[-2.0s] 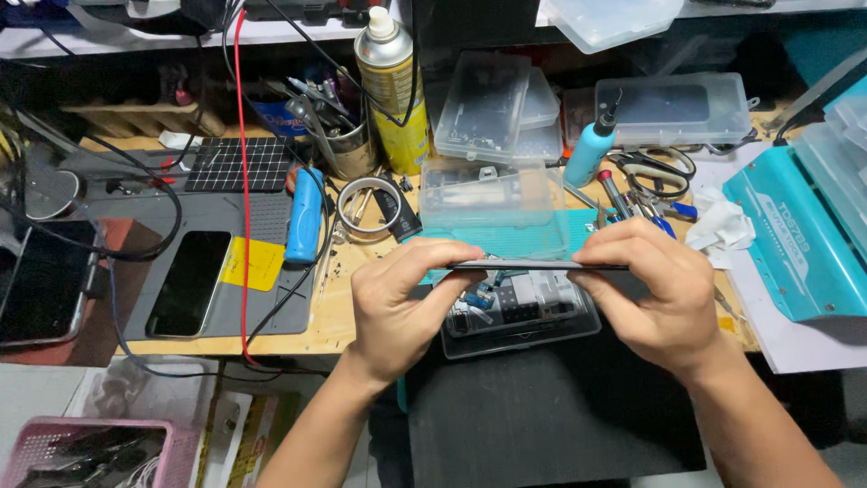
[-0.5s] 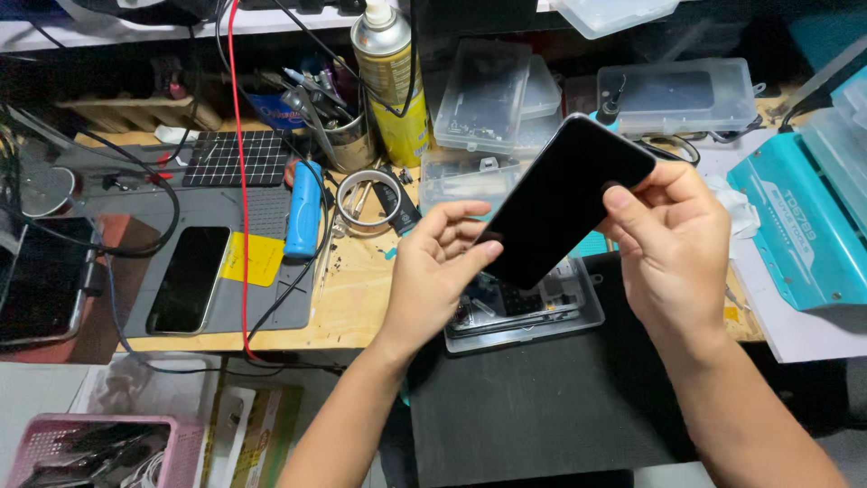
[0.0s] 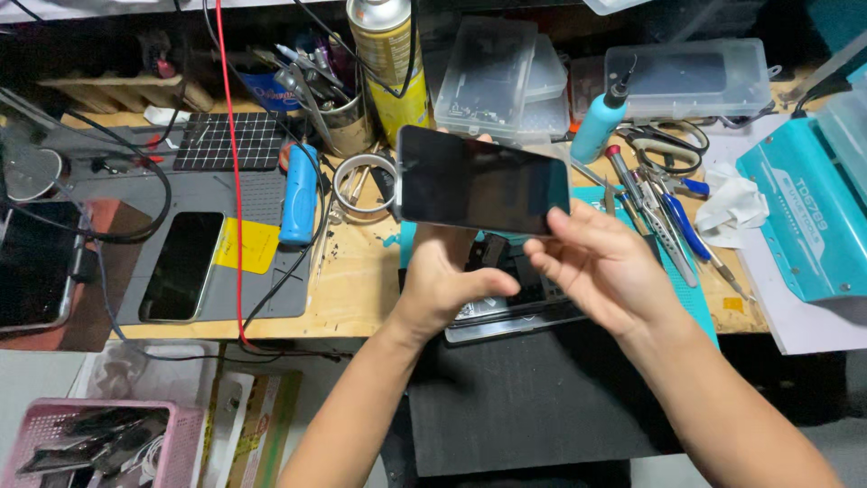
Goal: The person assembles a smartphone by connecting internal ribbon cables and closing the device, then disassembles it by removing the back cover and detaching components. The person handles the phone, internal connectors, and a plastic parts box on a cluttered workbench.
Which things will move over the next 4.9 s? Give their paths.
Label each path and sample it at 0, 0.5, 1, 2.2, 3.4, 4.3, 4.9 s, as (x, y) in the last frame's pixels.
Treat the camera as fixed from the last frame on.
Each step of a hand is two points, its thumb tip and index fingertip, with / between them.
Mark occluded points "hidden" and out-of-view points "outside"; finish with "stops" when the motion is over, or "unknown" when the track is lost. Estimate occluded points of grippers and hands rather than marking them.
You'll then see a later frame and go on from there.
smartphone body with black screen: (482, 183) (396, 241) (391, 249) (366, 251) (417, 273) (420, 276) (425, 276)
white Samsung back cover with dark inside: hidden hidden hidden (531, 298) (533, 294) (538, 294) (556, 271)
silver phone midframe: (512, 287) (516, 287) (517, 288) (527, 276) (507, 209) stops
left hand: (506, 270)/(473, 147) (362, 200)/(396, 181) (356, 205)/(397, 189) (305, 199)/(373, 188) (387, 221)/(432, 217) (395, 226)/(435, 218) (385, 221)/(448, 219)
right hand: (560, 217)/(539, 210) (548, 313)/(541, 295) (549, 315)/(549, 299) (572, 249)/(562, 246) (571, 308)/(555, 254) (576, 293)/(564, 254) (602, 235)/(599, 221)

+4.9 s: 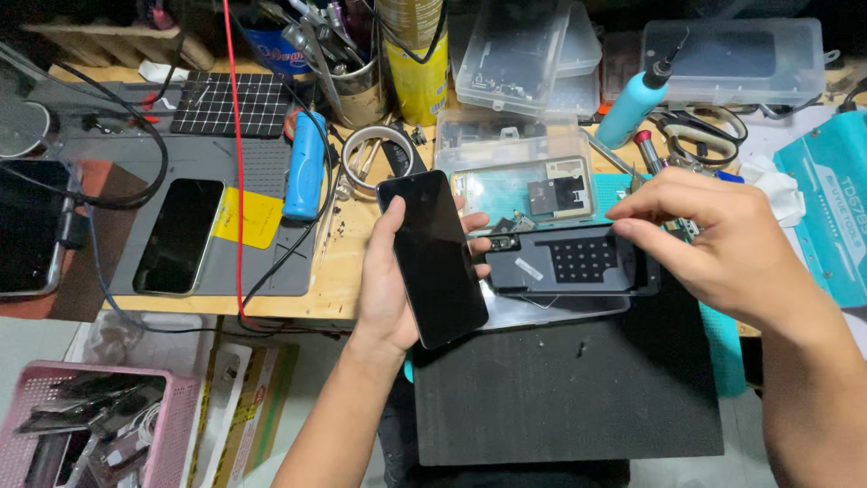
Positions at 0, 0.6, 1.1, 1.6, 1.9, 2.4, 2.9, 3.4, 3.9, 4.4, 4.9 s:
smartphone body with black screen: (432, 259) (440, 254) (464, 245) (504, 226) (526, 244) (510, 224) (508, 223) (513, 217) (521, 213) (524, 210) (515, 211)
white Samsung back cover with dark inside: (572, 262) (606, 233) (644, 182) (590, 219) (553, 216) (529, 201) (527, 198) (532, 193) (529, 204) (527, 206) (515, 210)
left hand: (394, 199)/(460, 200) (407, 194)/(465, 197) (409, 178)/(482, 189) (479, 182)/(497, 172) (512, 207)/(524, 178) (509, 206)/(509, 181) (502, 205)/(505, 176) (507, 211)/(516, 178) (489, 207)/(509, 166) (493, 211)/(508, 168) (471, 199)/(495, 167)
right hand: (622, 227)/(620, 212) (599, 228)/(605, 190) (620, 193)/(613, 170) (596, 226)/(590, 182) (578, 228)/(552, 185) (546, 245)/(561, 201) (547, 265)/(552, 198) (533, 259)/(560, 192) (539, 267)/(552, 194) (539, 274)/(549, 200) (570, 232)/(566, 193)

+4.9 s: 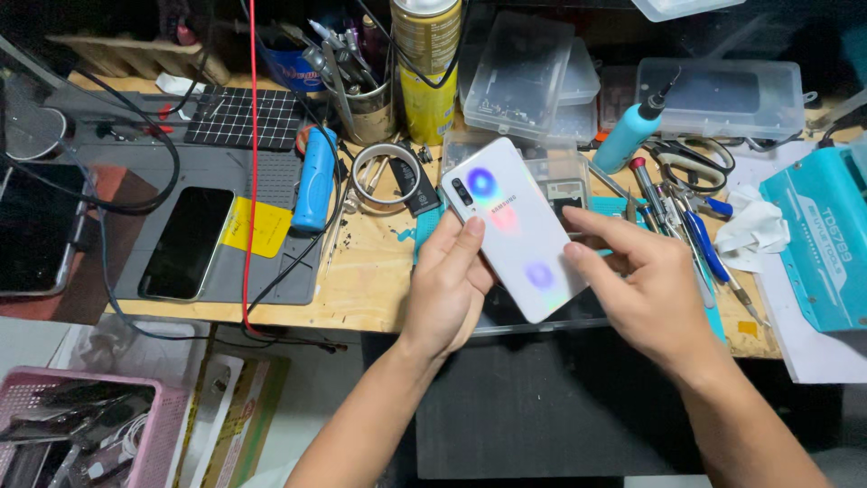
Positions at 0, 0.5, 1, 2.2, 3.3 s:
smartphone body with black screen: (515, 230) (517, 232) (554, 261) (438, 187) (481, 215)
white Samsung back cover with dark inside: (515, 229) (517, 232) (554, 261) (438, 187) (481, 215)
small blue circuit board: hidden hidden hidden (504, 278) (532, 224)
left hand: (473, 217)/(497, 187) (476, 211)/(503, 184) (524, 237)/(538, 194) (390, 214)/(394, 193) (440, 239)/(446, 223)
right hand: (567, 252)/(564, 215) (567, 271)/(556, 253) (607, 217)/(602, 208) (505, 303)/(506, 245) (558, 310)/(549, 291)

